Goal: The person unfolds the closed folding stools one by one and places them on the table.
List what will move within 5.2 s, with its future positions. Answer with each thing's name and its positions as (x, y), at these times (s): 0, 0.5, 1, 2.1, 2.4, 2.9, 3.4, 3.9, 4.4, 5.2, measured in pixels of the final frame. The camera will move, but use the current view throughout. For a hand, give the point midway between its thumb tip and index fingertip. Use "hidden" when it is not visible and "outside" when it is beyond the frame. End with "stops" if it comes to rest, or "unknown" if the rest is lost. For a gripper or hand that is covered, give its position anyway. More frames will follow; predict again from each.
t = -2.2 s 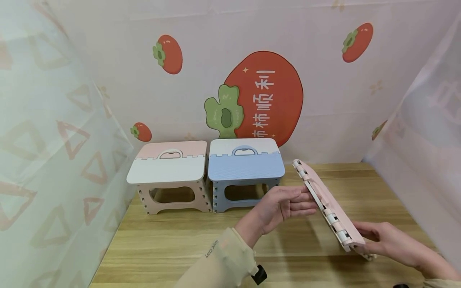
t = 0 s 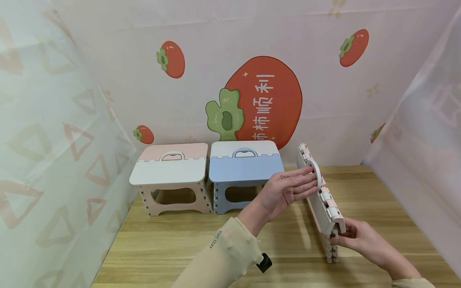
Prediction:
left hand: (307, 173) (310, 174) (312, 174) (312, 174) (305, 176) (292, 190) (295, 211) (301, 225) (306, 232) (307, 235)
right hand: (328, 235) (323, 232) (319, 231) (313, 230) stops

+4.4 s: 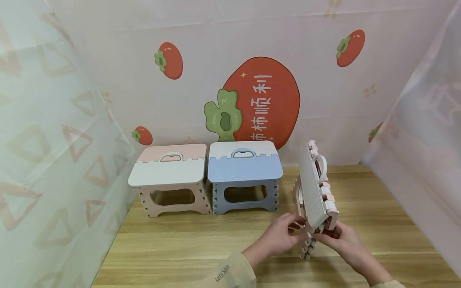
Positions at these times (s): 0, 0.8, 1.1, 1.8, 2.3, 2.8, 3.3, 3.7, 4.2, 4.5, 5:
right hand: (313, 228) (312, 231) (312, 232) (313, 233) (317, 234) (320, 235) (322, 235) (324, 235) (325, 236) stops

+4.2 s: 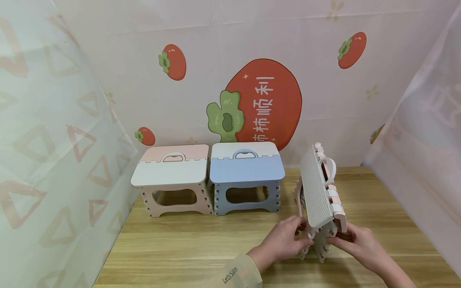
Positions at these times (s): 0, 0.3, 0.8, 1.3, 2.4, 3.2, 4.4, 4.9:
right hand: (327, 237) (328, 237) (329, 237) (331, 237) (336, 236) (339, 236) (343, 235) (344, 234)

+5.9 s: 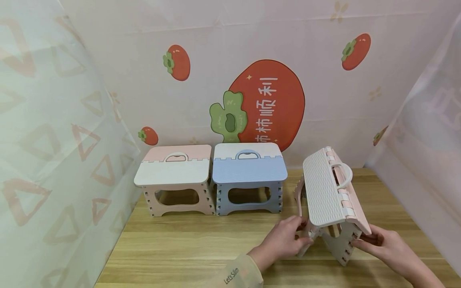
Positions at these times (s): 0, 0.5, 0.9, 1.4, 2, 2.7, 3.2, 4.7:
right hand: (351, 236) (353, 235) (355, 235) (355, 235) (358, 235) (360, 235) (363, 235) (365, 235)

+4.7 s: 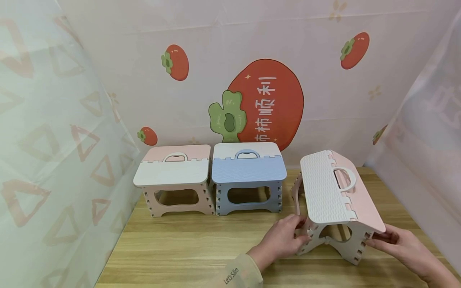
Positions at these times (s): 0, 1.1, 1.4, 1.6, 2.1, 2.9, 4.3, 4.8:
left hand: (307, 230) (300, 223) (296, 204) (298, 195) (311, 189) (325, 193) stops
right hand: (365, 234) (373, 231) (381, 216) (386, 209) (378, 195) (360, 191) (355, 194) (355, 196)

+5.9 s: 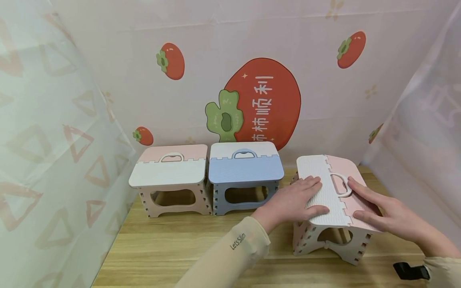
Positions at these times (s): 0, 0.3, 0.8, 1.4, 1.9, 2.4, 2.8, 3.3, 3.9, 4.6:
pink and white folding stool: (333, 206) (333, 206) (333, 206) (333, 207) (332, 206) (332, 206) (333, 207) (336, 206) (340, 207) (343, 207)
right hand: (351, 199) (350, 199) (348, 200) (347, 200) (347, 200) (337, 211) (330, 221) (341, 223) (354, 222) (348, 227)

